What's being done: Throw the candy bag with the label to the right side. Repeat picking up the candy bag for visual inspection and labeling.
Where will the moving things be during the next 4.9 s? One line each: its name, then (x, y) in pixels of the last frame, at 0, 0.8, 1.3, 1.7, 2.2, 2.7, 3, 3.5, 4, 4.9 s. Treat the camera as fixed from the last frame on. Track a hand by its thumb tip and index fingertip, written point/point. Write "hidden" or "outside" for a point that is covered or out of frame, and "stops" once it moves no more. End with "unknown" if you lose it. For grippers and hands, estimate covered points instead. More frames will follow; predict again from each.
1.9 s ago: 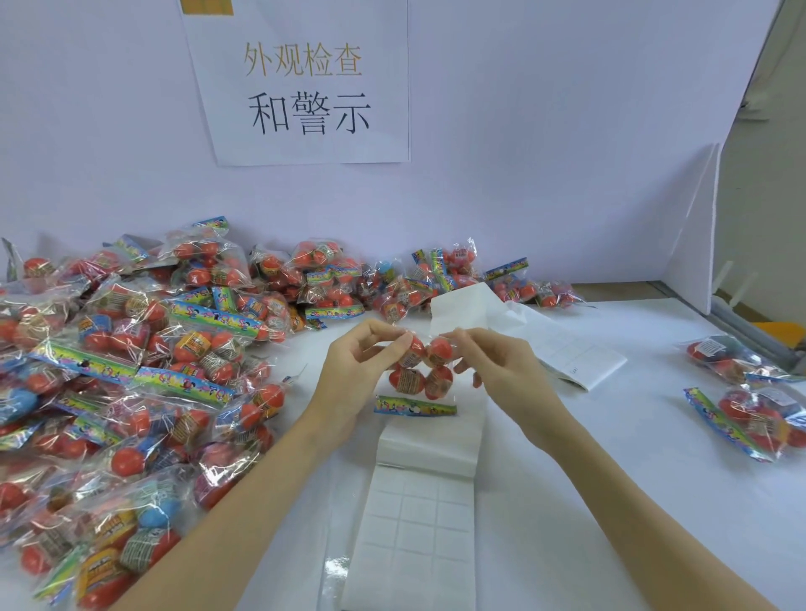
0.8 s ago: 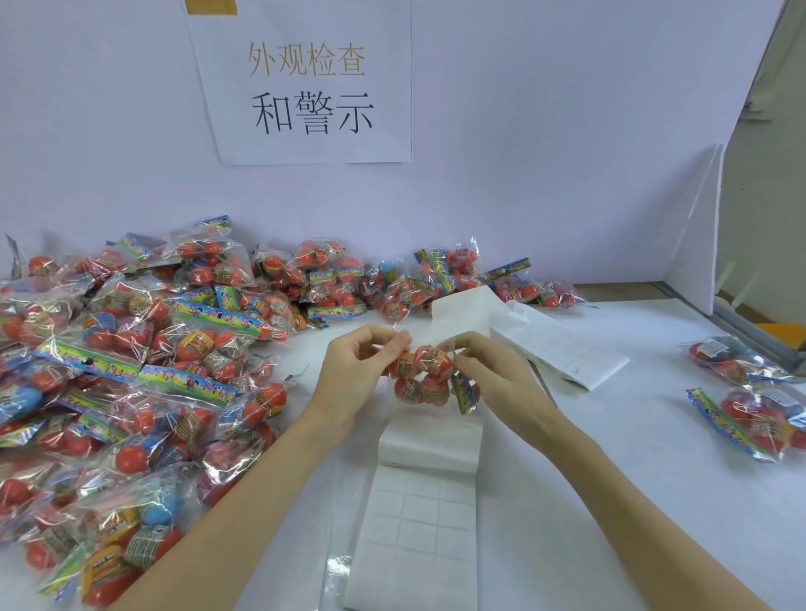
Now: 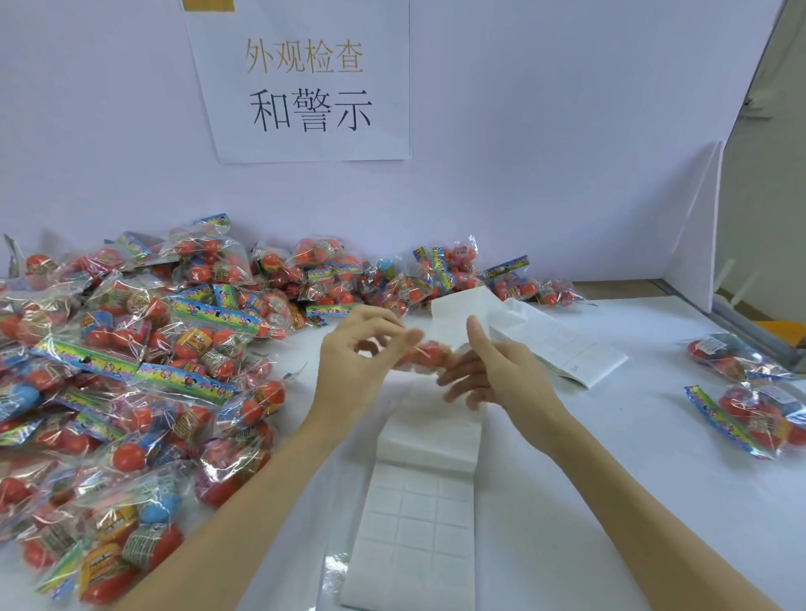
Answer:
clear bag of red candy eggs: (426, 358) (442, 376) (438, 365) (439, 350) (418, 339) (385, 338) (388, 335) (405, 343) (398, 336) (403, 336)
long white label strip: (428, 451) (428, 451) (428, 451) (428, 451) (428, 451) (432, 442) (429, 433) (431, 432) (428, 424) (430, 422)
left hand: (419, 332)/(412, 340) (418, 338)/(412, 358) (393, 335)/(402, 348) (416, 337)/(421, 340) (405, 327)/(406, 330) (391, 335)/(373, 299) (377, 337)/(400, 334) (436, 418)/(435, 371) (430, 381)/(419, 374) (386, 363)/(416, 374)
right hand: (464, 320)/(446, 365) (460, 331)/(439, 351) (459, 345)/(452, 343) (461, 331)/(449, 342) (438, 356)/(438, 345) (421, 368)/(441, 330) (431, 395)/(436, 387) (446, 381)/(444, 382) (429, 373)/(410, 354) (430, 374)/(418, 365)

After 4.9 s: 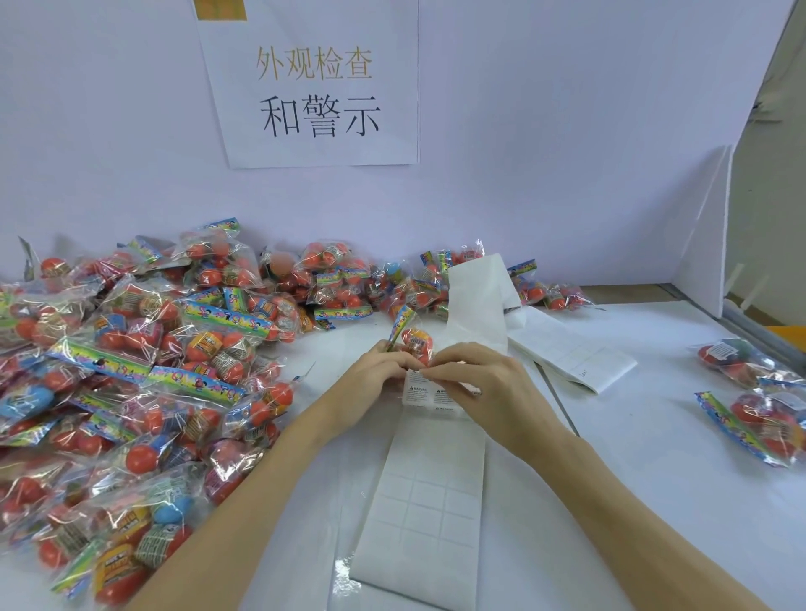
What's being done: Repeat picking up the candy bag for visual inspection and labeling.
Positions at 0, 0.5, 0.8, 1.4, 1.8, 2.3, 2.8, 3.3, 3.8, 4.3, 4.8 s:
clear bag of red candy eggs: (411, 340) (394, 334) (377, 321) (420, 336) (426, 354) (410, 312) (423, 336) (423, 337) (419, 345) (424, 342) (427, 342)
long white label strip: (440, 426) (442, 422) (439, 443) stops
small white warning sticker: hidden (460, 328) (481, 314) (464, 323) (455, 337) (453, 338) (437, 356) (437, 359) (434, 358) (442, 365) (441, 366)
left hand: (394, 367)/(424, 378) (397, 353)/(419, 357) (408, 345)/(359, 289) (421, 356)/(392, 309) (454, 390)/(425, 350) (382, 312)/(393, 320) (415, 344)/(414, 344) (417, 351)/(414, 344) (417, 349)/(409, 350) (421, 355)/(415, 348) (421, 355)/(430, 350)
right hand: (439, 378)/(427, 369) (473, 337)/(471, 332) (489, 325)/(489, 318) (466, 333)/(462, 332) (451, 339)/(448, 346) (456, 342)/(452, 346) (449, 358)/(444, 363) (454, 360)/(451, 358) (446, 356)/(443, 311) (455, 362)/(458, 312) (456, 361)/(458, 311)

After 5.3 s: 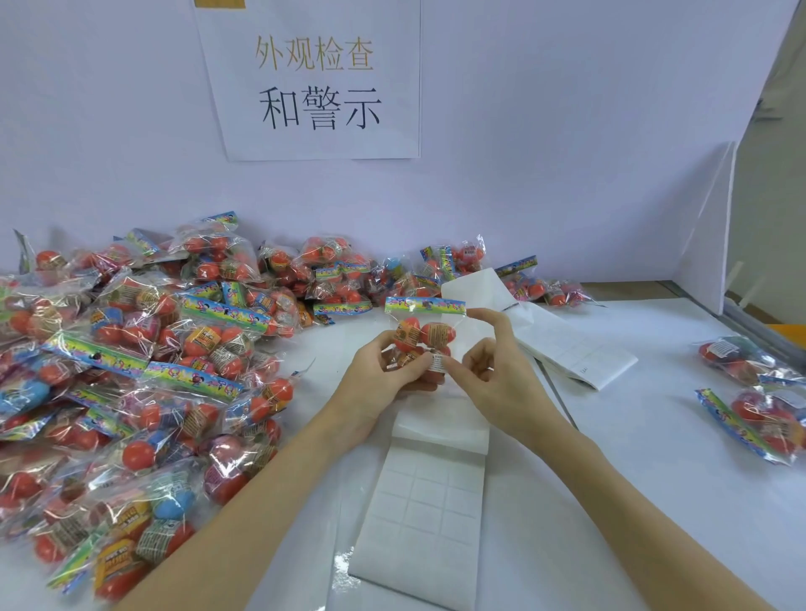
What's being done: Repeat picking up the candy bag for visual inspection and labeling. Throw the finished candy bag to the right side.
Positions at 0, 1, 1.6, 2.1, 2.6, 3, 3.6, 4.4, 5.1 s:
clear bag of red candy eggs: (424, 336) (447, 323) hidden hidden hidden hidden hidden hidden hidden
clear bag of red candy eggs: (259, 401) (259, 401) (259, 404) (334, 377) (415, 349) (454, 353) (450, 374) (448, 361) (452, 371)
left hand: (428, 355)/(424, 341) (423, 331)/(422, 328) (320, 376)/(312, 343) (374, 356)/(388, 334) (402, 321)/(396, 314) (416, 331)/(420, 340) (418, 341)/(430, 344) (417, 345)/(423, 335) (433, 353)/(432, 348)
right hand: (446, 358)/(465, 314) (458, 343)/(458, 347) (501, 312)/(468, 305) (469, 339)/(444, 337) (438, 358)/(429, 358) (475, 326)/(465, 343) (475, 332)/(462, 332) (489, 319)/(473, 312) (468, 343)/(453, 348)

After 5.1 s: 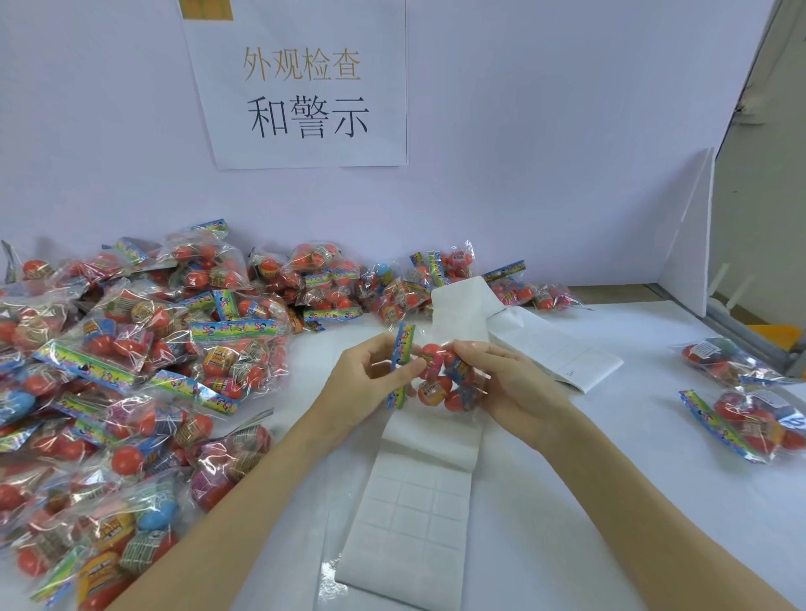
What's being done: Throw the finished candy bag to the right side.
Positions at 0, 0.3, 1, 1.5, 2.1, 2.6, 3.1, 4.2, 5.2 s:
clear bag of red candy eggs: (438, 375) (440, 371) (421, 348) (420, 387) (431, 365) (439, 369) (416, 340) (409, 339) (374, 323)
left hand: (420, 358)/(420, 353) (412, 357)/(413, 353) (388, 336)/(390, 334) (404, 345)/(404, 349) (397, 339)/(395, 348) (399, 347)/(396, 344) (379, 327)/(379, 321) (386, 329)/(396, 328) (373, 348)/(397, 344)
right hand: (454, 348)/(441, 353) (466, 329)/(451, 347) (448, 347)/(441, 346) (455, 334)/(429, 348) (438, 349)/(432, 346) (454, 333)/(449, 367) (460, 329)/(448, 357) (425, 365)/(417, 356) (415, 419)/(425, 345)

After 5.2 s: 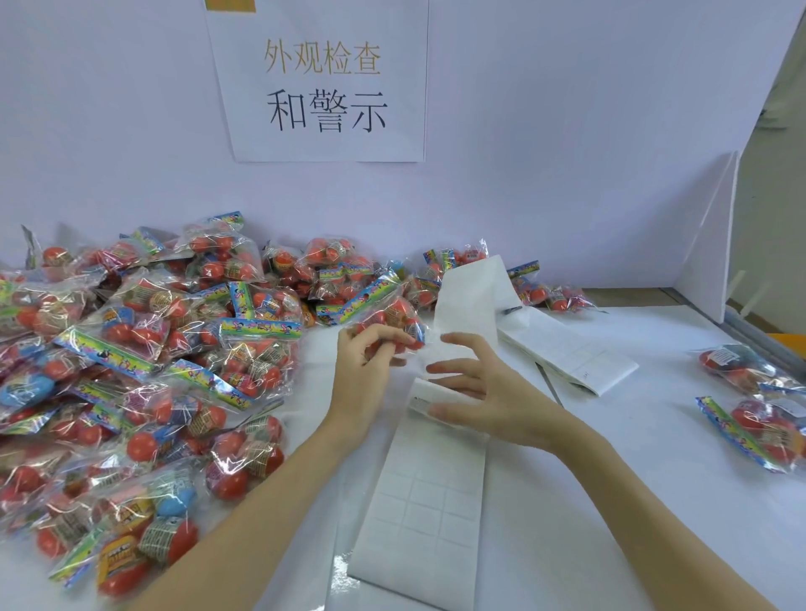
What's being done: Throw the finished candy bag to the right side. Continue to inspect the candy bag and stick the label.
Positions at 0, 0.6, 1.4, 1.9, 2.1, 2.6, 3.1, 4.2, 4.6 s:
clear bag of red candy eggs: (388, 319) (414, 330) (399, 323) (400, 324) (396, 324) (396, 324) (388, 321) (416, 323) (417, 323)
long white label strip: (441, 431) (445, 422) (431, 412) (428, 413) (420, 412) (416, 412) (416, 412) (425, 420) (425, 420)
left hand: (386, 344)/(411, 340) (441, 359)/(434, 366) (414, 345)/(417, 357) (437, 354)/(432, 363) (428, 347)/(426, 361) (421, 350)/(421, 361) (413, 334)/(423, 349) (426, 345)/(435, 329) (431, 349)/(436, 328)
right hand: (428, 416)/(439, 343) (450, 361)/(453, 357) (465, 357)/(457, 343) (458, 359)/(450, 359) (454, 364)/(439, 350) (456, 366)/(445, 352) (452, 348)/(447, 345) (450, 349)/(459, 317) (451, 349)/(458, 319)

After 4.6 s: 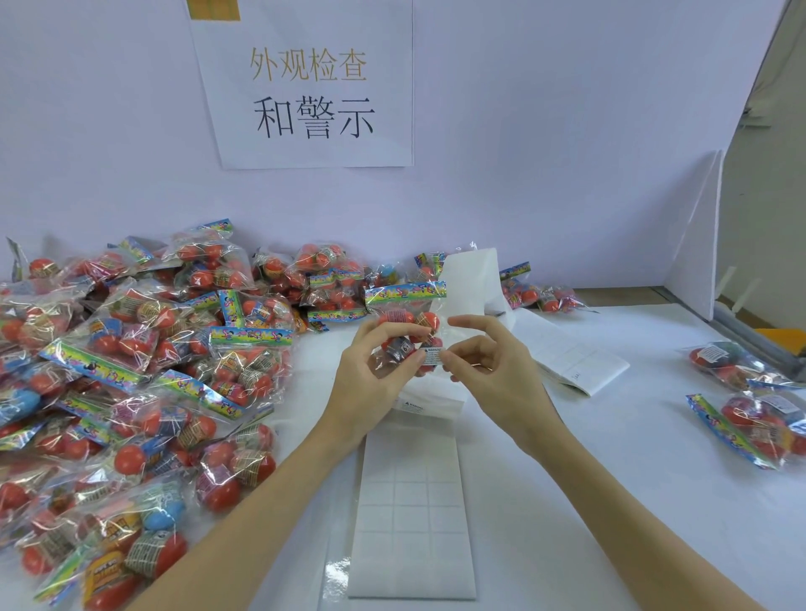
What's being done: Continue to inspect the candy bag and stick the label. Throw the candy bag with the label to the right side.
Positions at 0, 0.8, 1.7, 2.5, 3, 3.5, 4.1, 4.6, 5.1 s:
clear bag of red candy eggs: (407, 328) (420, 322) (774, 269) hidden hidden hidden hidden hidden hidden
clear bag of red candy eggs: (247, 368) (247, 368) (247, 368) (391, 341) (443, 368) (442, 363) (445, 376) (462, 386) (444, 380)
left hand: (421, 354)/(426, 333) (435, 345)/(385, 273) (349, 326)/(339, 311) (421, 361)/(390, 306) (460, 400)/(422, 316) (410, 334)/(412, 336) (406, 336)/(411, 344) (429, 345)/(433, 346) (421, 335)/(424, 347)
right hand: (441, 353)/(448, 322) (449, 345)/(432, 346) (595, 286)/(522, 242) (456, 342)/(433, 327) (459, 354)/(444, 328) (458, 336)/(446, 329) (458, 329)/(447, 344) (471, 321)/(451, 342) (461, 350)/(452, 355)

